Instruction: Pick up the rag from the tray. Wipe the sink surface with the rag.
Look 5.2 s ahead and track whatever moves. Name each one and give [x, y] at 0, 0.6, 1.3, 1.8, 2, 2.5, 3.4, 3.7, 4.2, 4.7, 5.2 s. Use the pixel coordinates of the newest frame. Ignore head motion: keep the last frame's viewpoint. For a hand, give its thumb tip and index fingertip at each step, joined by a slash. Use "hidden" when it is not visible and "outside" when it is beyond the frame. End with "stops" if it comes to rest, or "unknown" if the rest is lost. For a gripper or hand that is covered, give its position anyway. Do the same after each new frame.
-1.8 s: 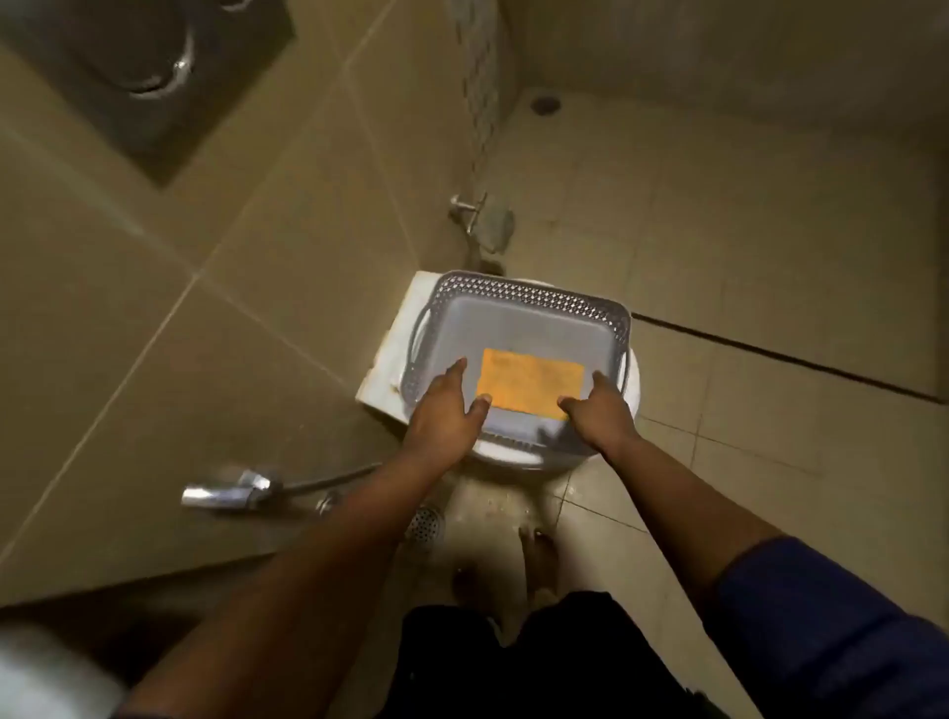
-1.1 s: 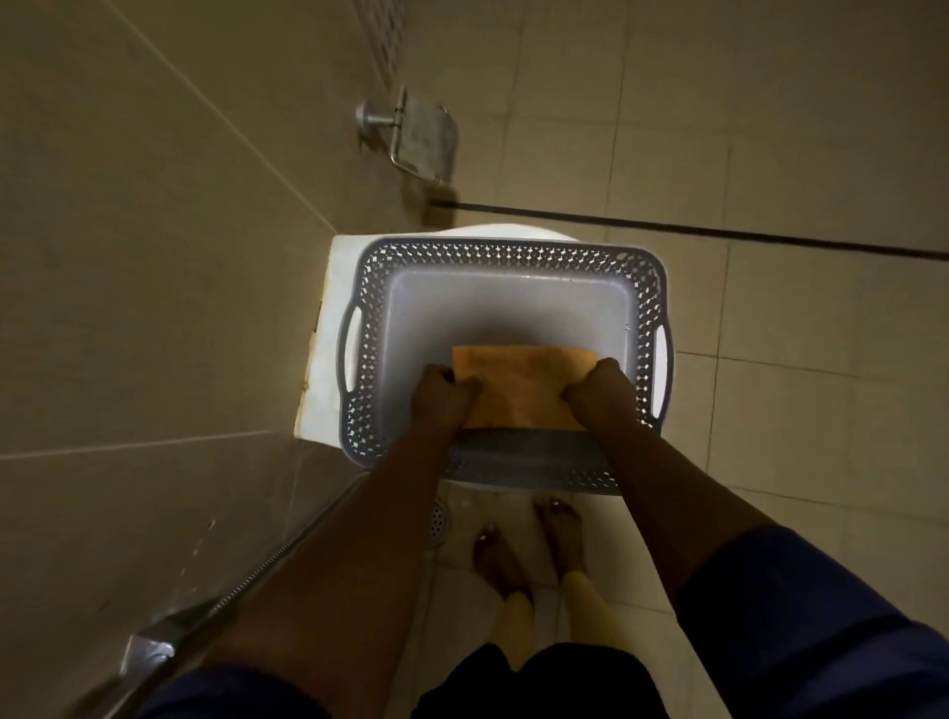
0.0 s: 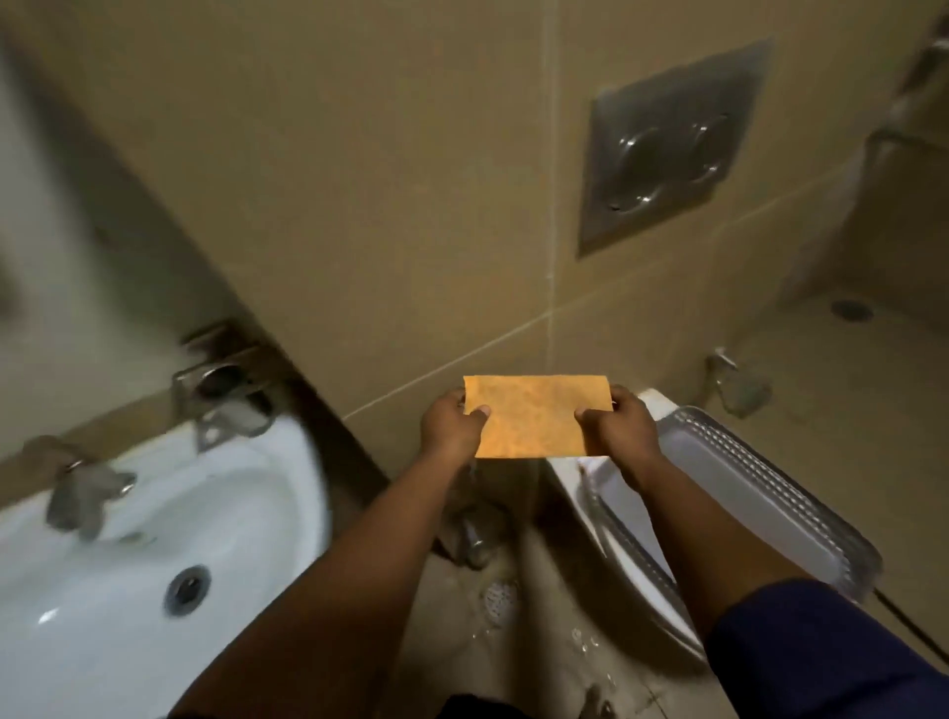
orange rag: [537, 415] outside outside outside [6, 550] [86, 518] [80, 513] [45, 537] [10, 544] outside outside
left hand: [481, 404]/[472, 397] outside outside outside outside outside outside outside outside outside outside
right hand: [576, 413]/[581, 397] [58, 530]/[57, 513] outside outside outside [37, 538]/[66, 492] [40, 534]/[61, 498] outside outside outside outside

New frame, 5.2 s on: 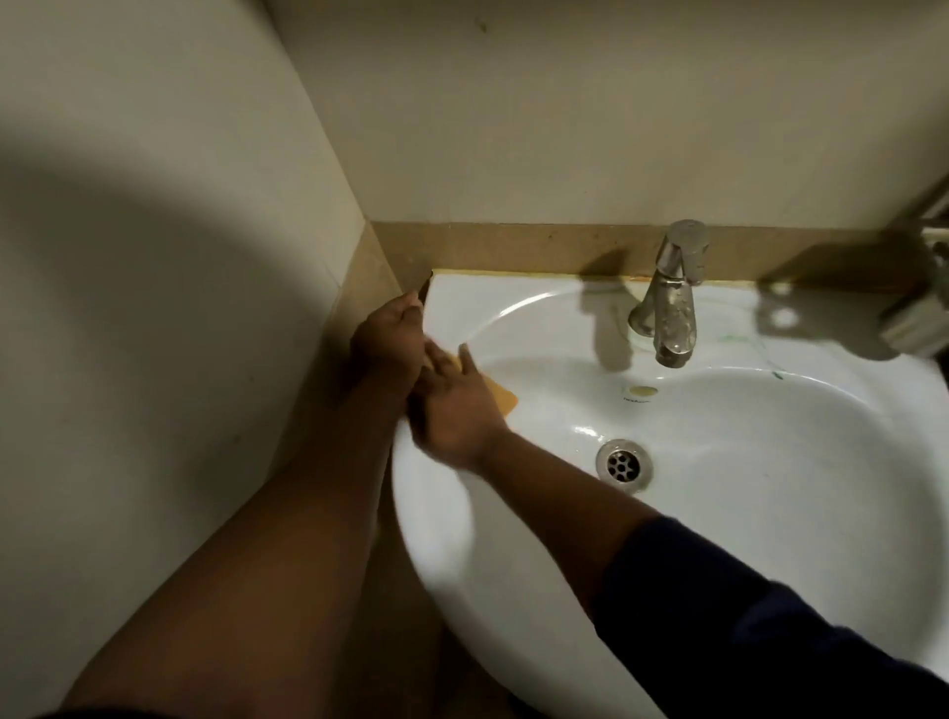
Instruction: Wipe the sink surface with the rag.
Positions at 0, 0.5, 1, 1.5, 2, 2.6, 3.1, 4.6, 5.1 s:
orange rag: [472, 388] [502, 346] [585, 364] [568, 369] [487, 391] [457, 450] [479, 565] [589, 675] outside
left hand: [412, 300]/[412, 295] [446, 300]/[439, 309] [488, 331]/[459, 311] [449, 310]/[443, 315] [437, 338]/[443, 315] [417, 372]/[434, 344] [445, 398]/[433, 354] [459, 533]/[412, 483] [484, 544]/[413, 515]
right hand: [405, 403]/[395, 365] [490, 344]/[487, 298] [596, 353]/[599, 309] [529, 341]/[532, 297] [436, 392]/[428, 355] [408, 463]/[396, 459] [438, 599]/[409, 572] outside/[503, 698] outside/[577, 692]

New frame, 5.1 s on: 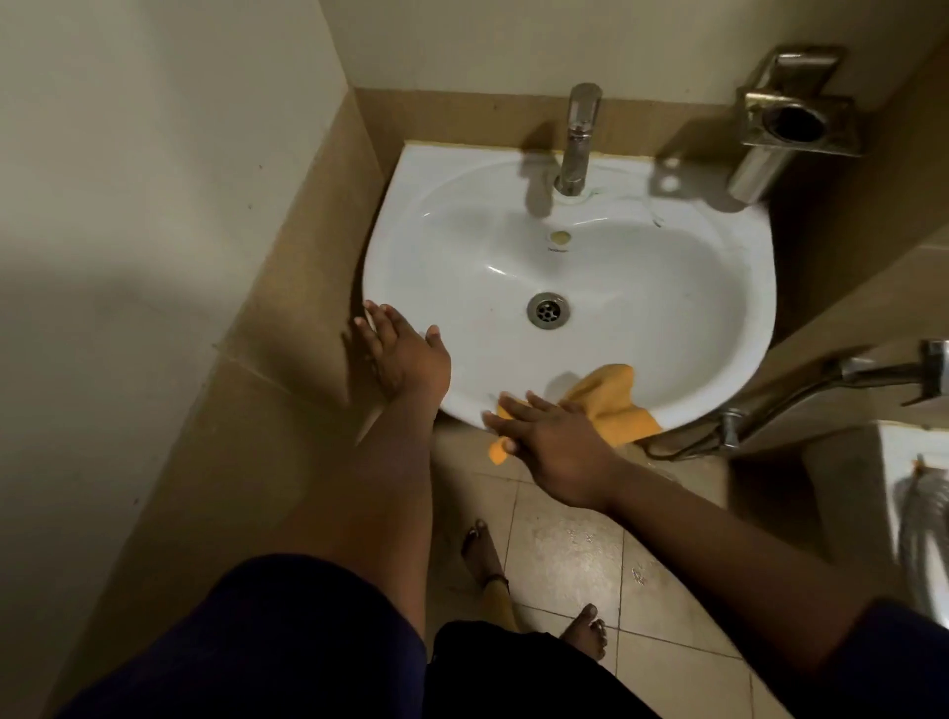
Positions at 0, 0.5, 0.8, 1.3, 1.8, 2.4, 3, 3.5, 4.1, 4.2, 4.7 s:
orange rag: [584, 414] [651, 405] [625, 414] [644, 411] [703, 393] [711, 376] [716, 383] [741, 335] [741, 284] [740, 277] [742, 300]
left hand: [427, 324]/[376, 304] [450, 336]/[394, 315] [499, 370]/[461, 331] [530, 396]/[511, 365] [527, 398]/[514, 367] [602, 390]/[579, 346] [612, 396]/[587, 338] [611, 394]/[586, 334] [614, 395]/[585, 339] [633, 399]/[601, 342] [726, 386]/[691, 326]
right hand: [503, 437]/[480, 404] [587, 428]/[567, 405] [554, 449]/[547, 426] [585, 440]/[579, 420] [666, 427]/[642, 397] [678, 398]/[654, 393] [681, 388]/[699, 356] [705, 345]/[750, 303] [718, 297]/[746, 243] [720, 288]/[739, 234] [719, 312]/[742, 257]

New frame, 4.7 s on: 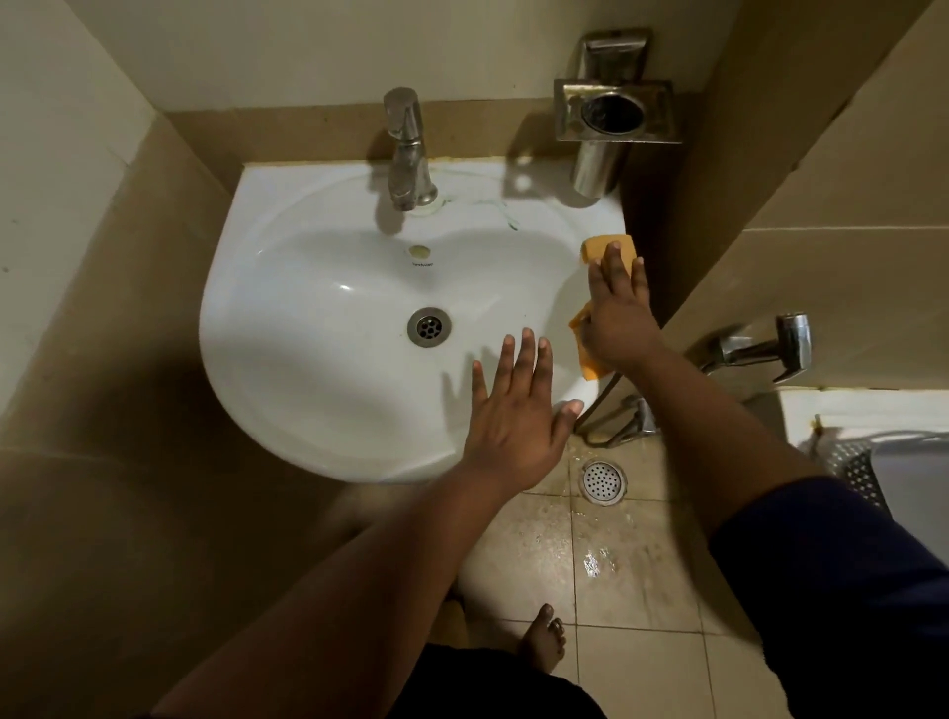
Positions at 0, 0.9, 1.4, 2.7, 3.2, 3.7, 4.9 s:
orange rag: [603, 298] [602, 304] [573, 246] [552, 310] [543, 325] [475, 420] [409, 382]
left hand: [578, 398]/[544, 335] [568, 395]/[540, 335] [583, 377]/[550, 324] [510, 393]/[470, 350] [447, 417]/[412, 371] [407, 430]/[379, 381] [287, 373]/[265, 326]
right hand: [583, 313]/[598, 253] [583, 315]/[601, 261] [555, 232]/[573, 193] [530, 340]/[525, 301] [519, 352]/[523, 308] [458, 429]/[460, 424] [364, 392]/[399, 357]

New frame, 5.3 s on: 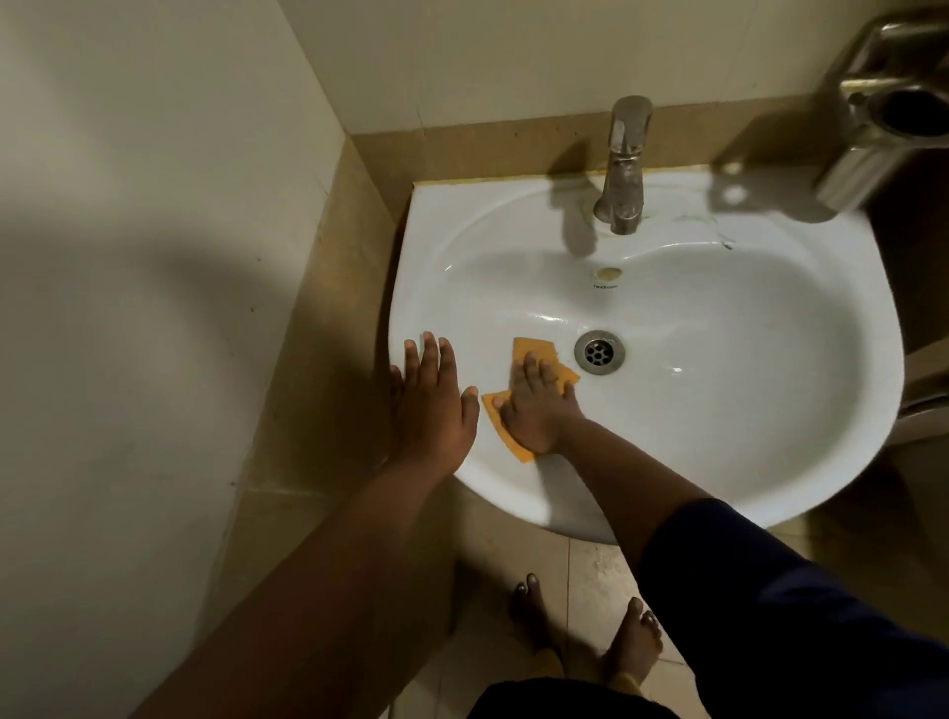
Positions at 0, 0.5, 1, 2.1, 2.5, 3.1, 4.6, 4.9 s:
orange rag: [529, 391] [464, 364] [465, 331] [568, 236] [605, 254] [668, 254] [691, 217] [716, 237]
left hand: [469, 380]/[442, 332] [456, 347]/[426, 306] [465, 318]/[430, 283] [528, 241]/[506, 211] [558, 253]/[535, 218] [610, 252]/[607, 205] [640, 296]/[601, 199] [642, 297]/[604, 210]
right hand: [499, 396]/[520, 358] [424, 383]/[438, 331] [414, 358]/[429, 306] [526, 240]/[555, 190] [594, 293]/[600, 230] [622, 268]/[632, 214] [658, 241]/[667, 182] [684, 267]/[691, 203]

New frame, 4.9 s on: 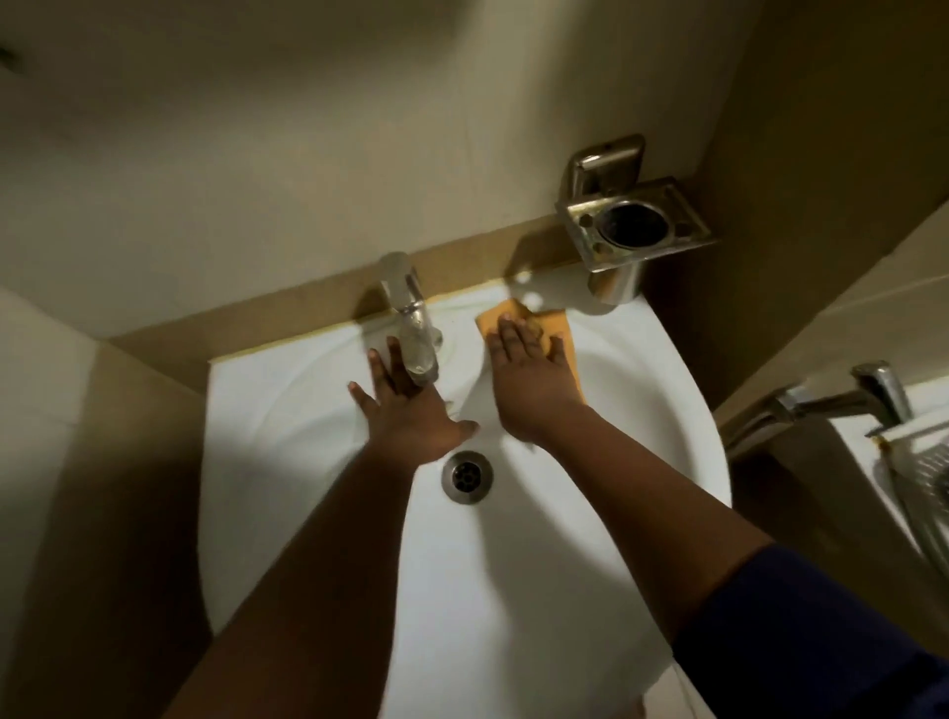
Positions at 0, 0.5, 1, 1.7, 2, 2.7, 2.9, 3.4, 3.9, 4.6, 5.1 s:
orange rag: [529, 347] [524, 352] [531, 329] [508, 340] [565, 316] [528, 317] [591, 349] [645, 370] [511, 347] [697, 461] [694, 510]
left hand: [483, 421]/[420, 343] [483, 418]/[418, 334] [478, 418]/[416, 336] [482, 420]/[420, 340] [480, 421]/[418, 346] [482, 420]/[412, 340] [480, 420]/[409, 343] [480, 422]/[420, 347] [479, 432]/[414, 339] [451, 464]/[395, 365] [408, 463]/[359, 386]
right hand: [511, 382]/[497, 319] [489, 397]/[485, 322] [511, 362]/[494, 301] [486, 364]/[464, 311] [553, 348]/[544, 293] [518, 343]/[494, 299] [565, 335]/[566, 317] [614, 366]/[646, 310] [497, 380]/[477, 327] [650, 499]/[668, 422] [643, 544]/[666, 468]

